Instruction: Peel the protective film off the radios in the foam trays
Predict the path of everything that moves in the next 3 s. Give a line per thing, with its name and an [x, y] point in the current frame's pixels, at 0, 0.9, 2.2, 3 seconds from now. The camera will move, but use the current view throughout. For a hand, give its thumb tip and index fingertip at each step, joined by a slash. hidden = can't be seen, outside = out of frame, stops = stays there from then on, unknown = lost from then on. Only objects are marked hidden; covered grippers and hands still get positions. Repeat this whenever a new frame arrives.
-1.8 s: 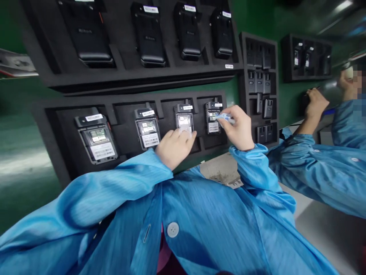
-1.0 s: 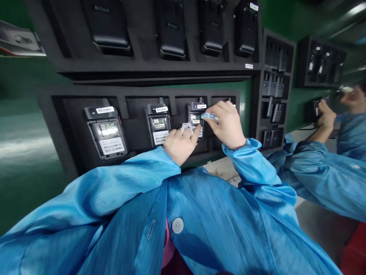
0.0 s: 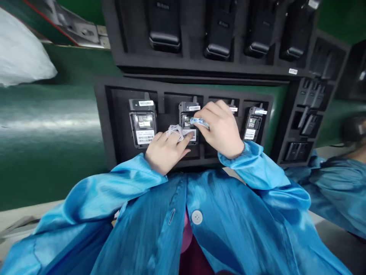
bunch of blue protective films: [200, 122] [194, 122] [154, 123] [149, 123]
bunch of whitish film pieces: [176, 131] [183, 130] [136, 135] [144, 133]
left hand: [186, 148]/[190, 133] [187, 142]/[194, 131] [155, 152]/[153, 134] [151, 144]/[156, 136]
right hand: [198, 122]/[196, 121] [196, 123]/[192, 123] [151, 125]/[152, 123] [151, 121]/[150, 123]

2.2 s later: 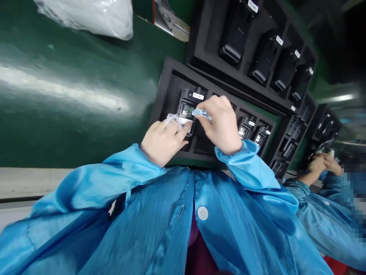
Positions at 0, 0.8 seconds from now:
bunch of blue protective films: [201, 114] [192, 112]
left hand: [185, 140]/[189, 124] [185, 132]/[188, 126]

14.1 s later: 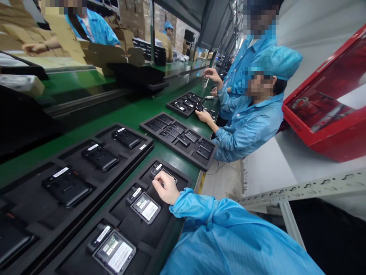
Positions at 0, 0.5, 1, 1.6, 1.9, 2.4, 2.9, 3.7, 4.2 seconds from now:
bunch of whitish film pieces: hidden hidden outside [134, 228] [159, 191] [157, 192] [152, 191] [153, 188] [155, 187]
black radio battery pack: hidden hidden hidden [199, 150] [199, 151] [199, 150] [160, 185] [158, 182] [159, 181]

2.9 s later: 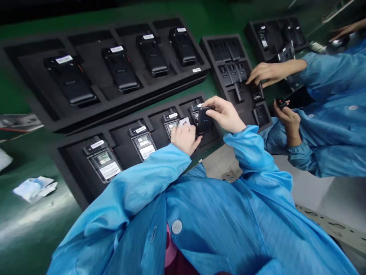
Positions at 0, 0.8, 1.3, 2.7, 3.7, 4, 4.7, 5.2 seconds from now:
bunch of whitish film pieces: [184, 123] [185, 121] [187, 121] [148, 134] [152, 131] [152, 131] [153, 131] [154, 135]
black radio battery pack: [203, 119] [196, 117] [196, 117] [197, 121] stops
black radio battery pack: [260, 115] [260, 115] [260, 115] [260, 115] [204, 118] [175, 128] [170, 133] [222, 101]
left hand: [200, 136]/[193, 132] [200, 135]/[193, 131] [200, 135]/[194, 132] [169, 147]/[167, 143] [177, 148]/[165, 137] [176, 148]/[164, 138] [175, 148]/[164, 138] [176, 150]/[167, 142]
right hand: [206, 112]/[204, 108] [202, 109]/[199, 110] [204, 110]/[201, 110] [235, 115]/[233, 100] [207, 117]/[208, 101] [179, 127]/[178, 112] [171, 132]/[169, 120] [226, 101]/[230, 84]

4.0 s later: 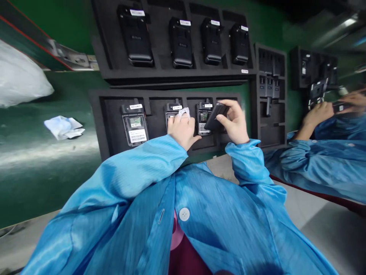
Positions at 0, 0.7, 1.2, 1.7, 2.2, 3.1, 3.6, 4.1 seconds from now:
bunch of whitish film pieces: [184, 113] [184, 113] [185, 117] [185, 129] [186, 132] [188, 133] [184, 133] [183, 132]
black radio battery pack: [216, 116] [205, 120] [260, 107] [273, 128] [269, 126] [267, 130] stops
left hand: [200, 136]/[192, 123] [199, 136]/[192, 124] [200, 138]/[193, 128] [199, 143]/[194, 141] [199, 146]/[193, 144] [200, 150]/[194, 148] [199, 148]/[193, 147] [198, 147]/[194, 149]
right hand: [218, 116]/[221, 103] [207, 119]/[207, 108] [265, 109]/[275, 94] [275, 128]/[278, 121] [270, 129]/[275, 119] [221, 123]/[238, 119] [221, 122]/[239, 118] [232, 120]/[238, 119]

